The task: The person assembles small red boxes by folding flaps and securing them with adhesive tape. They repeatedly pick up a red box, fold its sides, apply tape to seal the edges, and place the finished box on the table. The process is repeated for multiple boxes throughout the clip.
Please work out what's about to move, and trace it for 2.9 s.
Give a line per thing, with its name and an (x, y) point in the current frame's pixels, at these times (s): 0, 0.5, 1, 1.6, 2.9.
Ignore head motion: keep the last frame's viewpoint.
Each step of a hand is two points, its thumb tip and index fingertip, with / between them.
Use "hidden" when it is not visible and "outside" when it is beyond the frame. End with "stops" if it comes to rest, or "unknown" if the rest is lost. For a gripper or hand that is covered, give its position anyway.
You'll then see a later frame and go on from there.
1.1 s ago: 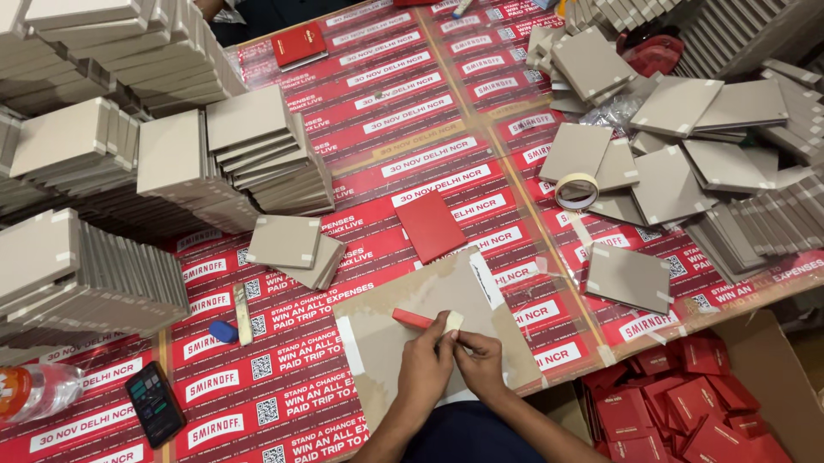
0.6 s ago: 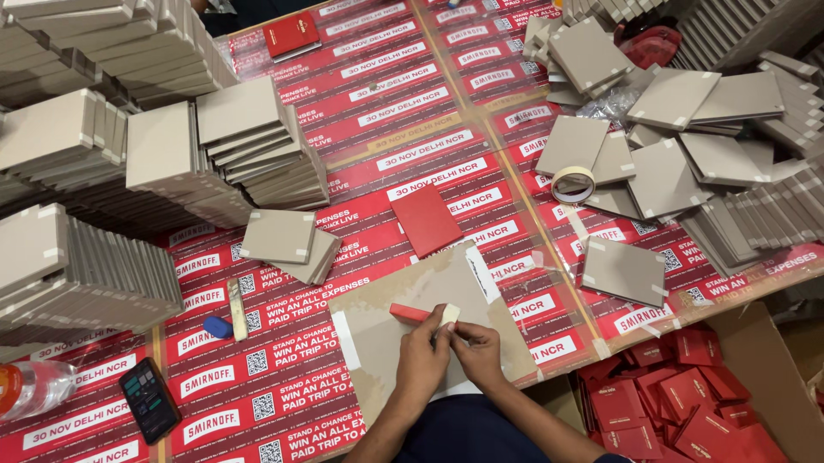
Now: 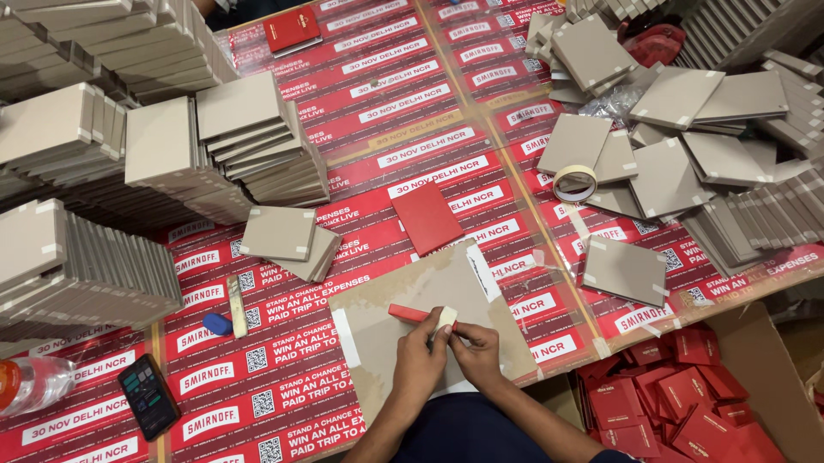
left hand: (447, 325)/(437, 305) (446, 325)/(437, 306) (445, 325)/(436, 306) (110, 367)/(70, 357) (433, 337)/(434, 310)

